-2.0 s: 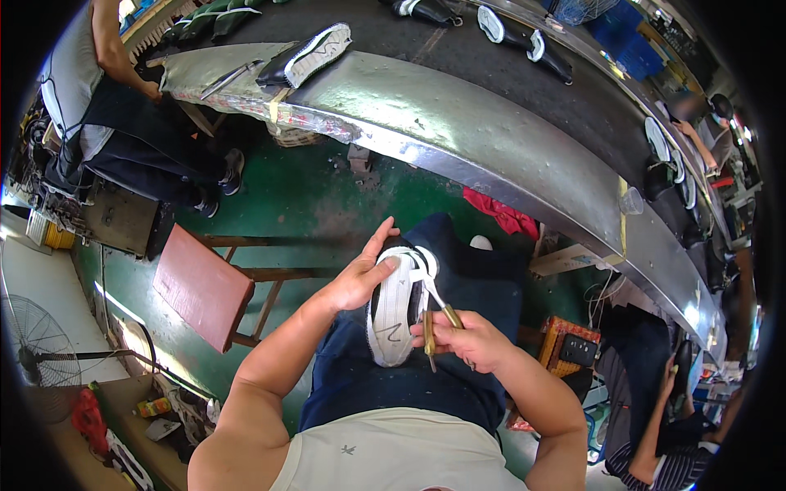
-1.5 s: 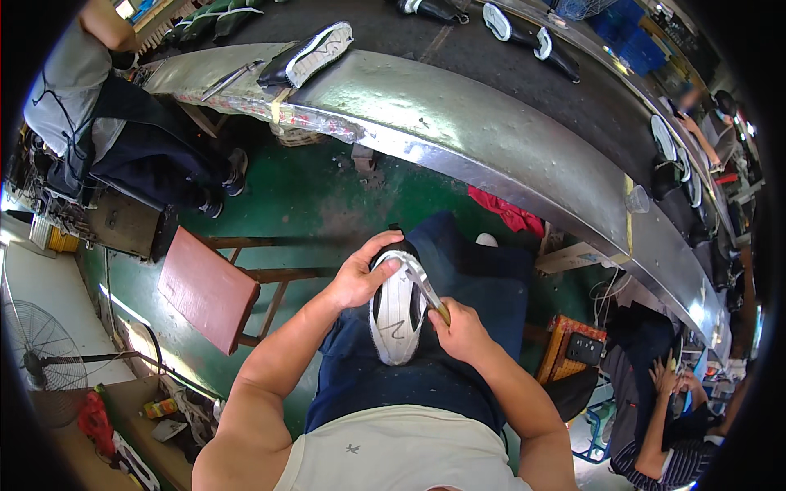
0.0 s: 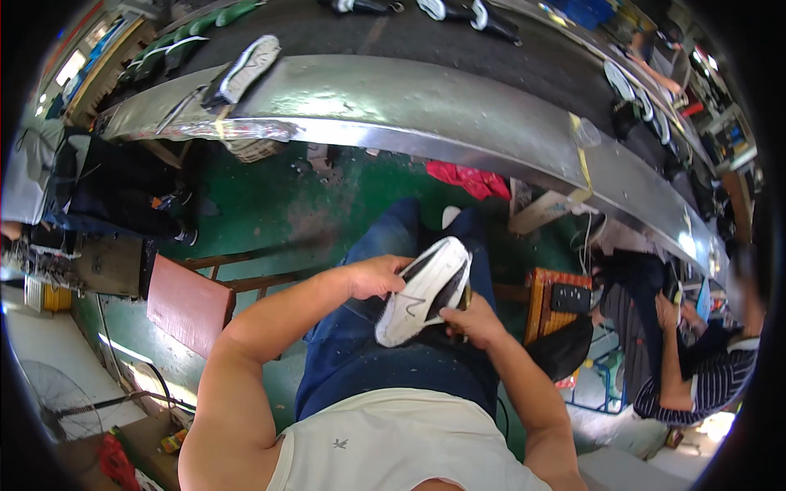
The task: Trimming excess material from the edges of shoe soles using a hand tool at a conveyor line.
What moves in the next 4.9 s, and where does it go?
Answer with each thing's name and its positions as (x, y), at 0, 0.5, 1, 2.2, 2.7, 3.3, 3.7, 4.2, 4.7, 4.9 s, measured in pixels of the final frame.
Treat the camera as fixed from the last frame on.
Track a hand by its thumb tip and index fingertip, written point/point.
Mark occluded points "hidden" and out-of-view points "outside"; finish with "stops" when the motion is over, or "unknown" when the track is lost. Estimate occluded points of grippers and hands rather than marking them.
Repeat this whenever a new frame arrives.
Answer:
black shoe with white insole marked 2: (421, 291) (440, 288) (428, 286) (437, 281) (439, 278) (442, 289) (456, 291) (457, 289) (456, 279) (460, 282)
metal pincers with brass-colored handles: (464, 298) (467, 303) (444, 290) (459, 265) (476, 298) (501, 312) (485, 308) (481, 300) (478, 309) (483, 311)
left hand: (407, 295)/(431, 274) (435, 308)/(415, 265) (402, 258)/(414, 271) (435, 297)/(439, 265) (416, 319)/(414, 267) (472, 230)/(460, 243) (440, 265)/(442, 264) (442, 280)/(439, 267) (446, 306)/(443, 259) (455, 302)/(453, 255)
right hand: (443, 314)/(442, 303) (477, 321)/(478, 306) (454, 315)/(461, 309) (465, 280)/(467, 288) (478, 312)/(467, 320) (497, 341)/(499, 327) (495, 334)/(496, 306) (503, 316)/(509, 311) (494, 312)/(486, 297) (496, 322)/(492, 304)

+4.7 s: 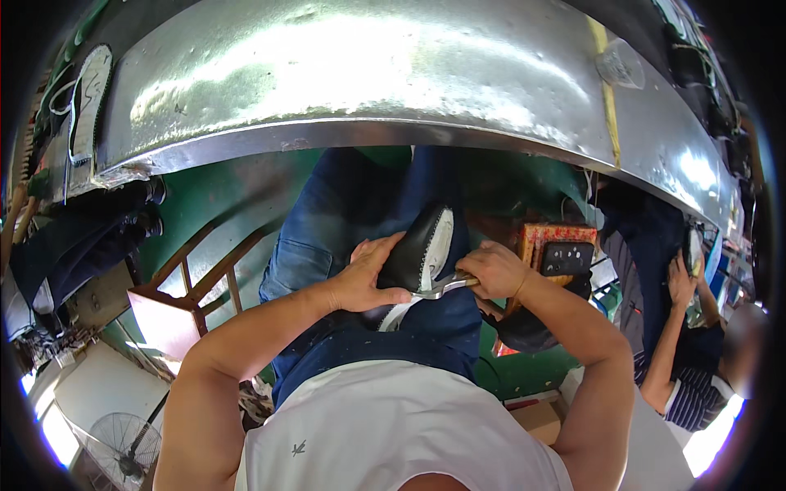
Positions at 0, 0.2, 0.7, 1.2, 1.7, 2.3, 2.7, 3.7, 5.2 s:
black shoe with white insole marked 2: (416, 261) (420, 271) (411, 265) (415, 272) (415, 270) (407, 266) (403, 263) (416, 270) (267, 61)
metal pincers with brass-colored handles: (450, 285) (454, 295) (433, 274) (460, 255) (438, 260) (431, 317) (412, 311) (449, 297) (510, 210)
left hand: (404, 303)/(399, 233) (413, 299)/(410, 228) (407, 270)/(394, 218) (413, 268)/(429, 235) (413, 267)/(384, 217) (415, 270)/(394, 210) (409, 266)/(390, 208) (409, 296)/(390, 230) (246, 95)/(232, 47)
right hand: (469, 288)/(460, 270) (469, 309)/(466, 284) (420, 294)/(422, 297) (458, 271)/(452, 278) (447, 275)/(451, 277) (444, 338)/(449, 322) (423, 325)/(431, 309) (452, 317)/(452, 317) (507, 244)/(536, 211)

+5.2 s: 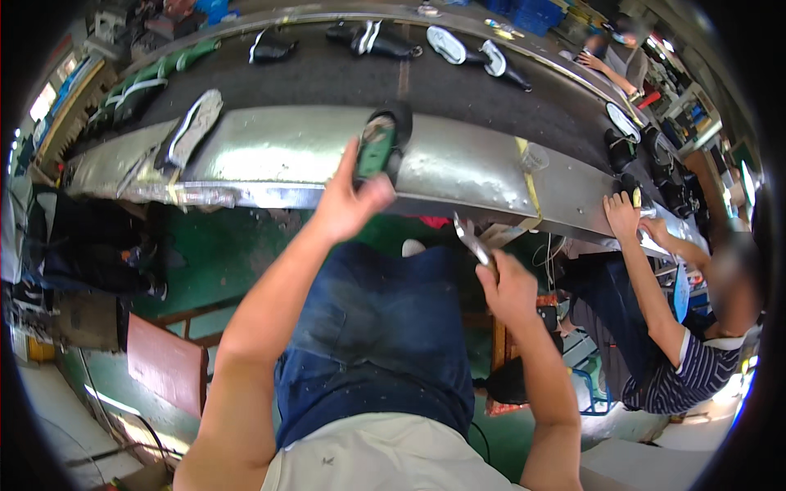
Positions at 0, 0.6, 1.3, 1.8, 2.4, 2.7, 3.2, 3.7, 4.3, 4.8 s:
black shoe with white insole marked 2: (382, 145) (415, 83) (474, 92) stops
metal pincers with brass-colored handles: (475, 245) (472, 156) (482, 164) (499, 171) (499, 171) (499, 171) (499, 171) (488, 162) (486, 165) (480, 160)
black shoe with white insole marked with a squiggle: (273, 49) (273, 49) (273, 49) (273, 49) (273, 49) (273, 49) (273, 49) (273, 49) (322, 37) (351, 51)
left hand: (361, 159)/(333, 141) (424, 105)/(396, 84) (395, 167)/(385, 147) (295, 356)/(281, 337) (301, 304)/(291, 306) (275, 363)/(260, 356) (296, 265)/(289, 253) (303, 68)/(297, 76) (304, 43)/(297, 51) (308, 57)/(309, 63)
right hand: (478, 270)/(493, 251) (484, 172)/(495, 158) (484, 174)/(503, 157) (439, 338)/(443, 313) (480, 347)/(488, 350) (453, 403)/(463, 401) (499, 230)/(506, 209) (506, 188)/(510, 164) (500, 195)/(506, 173) (491, 187)/(497, 164)

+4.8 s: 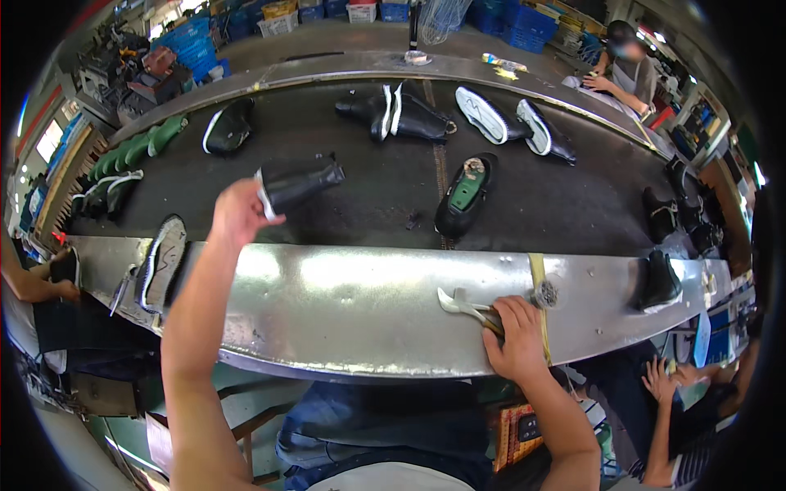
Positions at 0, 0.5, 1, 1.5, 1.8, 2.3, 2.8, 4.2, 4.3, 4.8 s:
metal pincers with brass-colored handles: (476, 313) (467, 306) (456, 408) (365, 423) (378, 456) (374, 476) (380, 480) (387, 461) (384, 459) (415, 453)
black shoe with white insole marked with a squiggle: (298, 188) (342, 325) (374, 485) outside outside (337, 486) (343, 483) outside outside (379, 475)
left hand: (259, 178)/(262, 184) (317, 354)/(323, 275) outside/(332, 443) (354, 479)/(336, 441) (325, 466)/(320, 434) (343, 458)/(336, 424) (348, 451)/(340, 418) outside/(349, 483) outside/(338, 474) (363, 469)/(369, 444)
right hand: (490, 334)/(499, 306) (479, 317)/(494, 293) (446, 426)/(450, 414) (365, 440)/(365, 436) (381, 475)/(380, 461) (391, 490)/(390, 470) (392, 490)/(387, 485) (383, 470)/(385, 459) (385, 474)/(388, 464) (399, 466)/(404, 460)

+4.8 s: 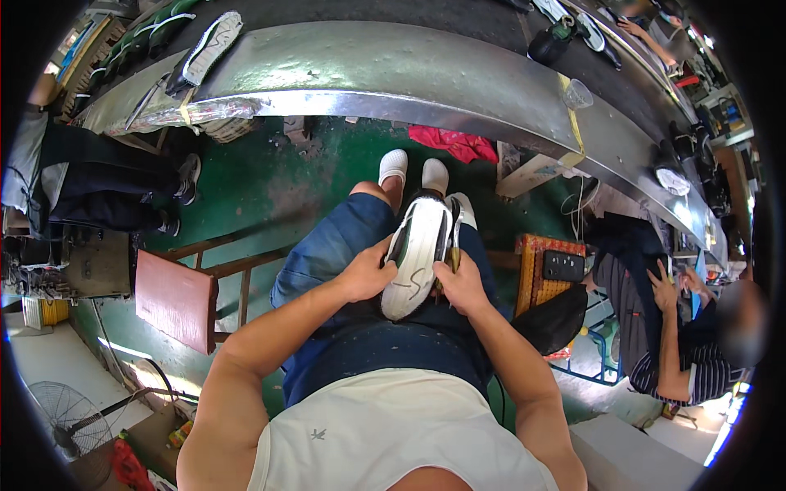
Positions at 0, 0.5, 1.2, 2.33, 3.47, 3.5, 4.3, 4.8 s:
metal pincers with brass-colored handles: (456, 239) (479, 279) (450, 269) (445, 273) (471, 260) (476, 259) (452, 265) (487, 282)
black shoe with white insole marked with a squiggle: (418, 255) (433, 260) (434, 255) (428, 258) (433, 254) (431, 252) (438, 253) (436, 238)
left hand: (393, 263)/(402, 235) (416, 296)/(403, 243) (404, 254)/(410, 247) (393, 246)/(412, 259) (429, 264)/(435, 235) (428, 261)/(433, 232) (426, 284)/(402, 249) (416, 278)/(406, 227)
right hand: (434, 263)/(437, 262) (478, 309)/(478, 290) (473, 295)/(480, 285) (461, 291)/(466, 283) (482, 283)/(487, 284) (484, 283)/(489, 288) (466, 275)/(469, 284) (476, 305)/(471, 299)

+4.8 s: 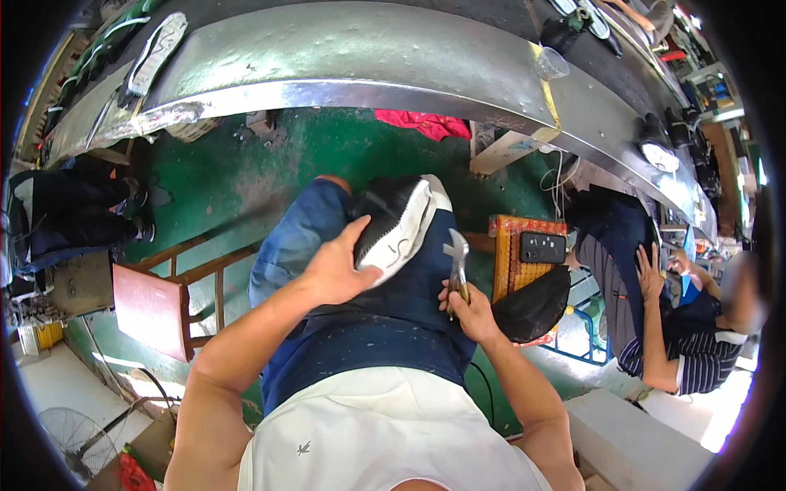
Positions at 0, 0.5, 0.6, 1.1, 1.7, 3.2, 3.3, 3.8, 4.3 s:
metal pincers with brass-colored handles: (458, 270) (461, 269) (451, 272) (439, 258) (445, 252) (438, 242) (434, 247) (445, 244) (428, 213)
black shoe with white insole marked with a squiggle: (395, 228) (396, 249) (408, 239) (413, 240) (414, 240) (405, 238) stops
left hand: (376, 274)/(363, 219) (433, 183)/(407, 185) (397, 196)/(408, 216) (383, 226)/(392, 222) (386, 226)/(400, 221) (402, 252)/(378, 208) (402, 248)/(382, 201) (397, 239)/(403, 206) (400, 240)/(380, 198)
right hand: (447, 296)/(442, 289) (453, 298)/(450, 287) (456, 304)/(453, 287) (464, 282)/(456, 249) (470, 275)/(470, 266) (442, 268)/(443, 267) (432, 273)/(435, 271) (462, 254)/(456, 270) (438, 228)/(446, 247)

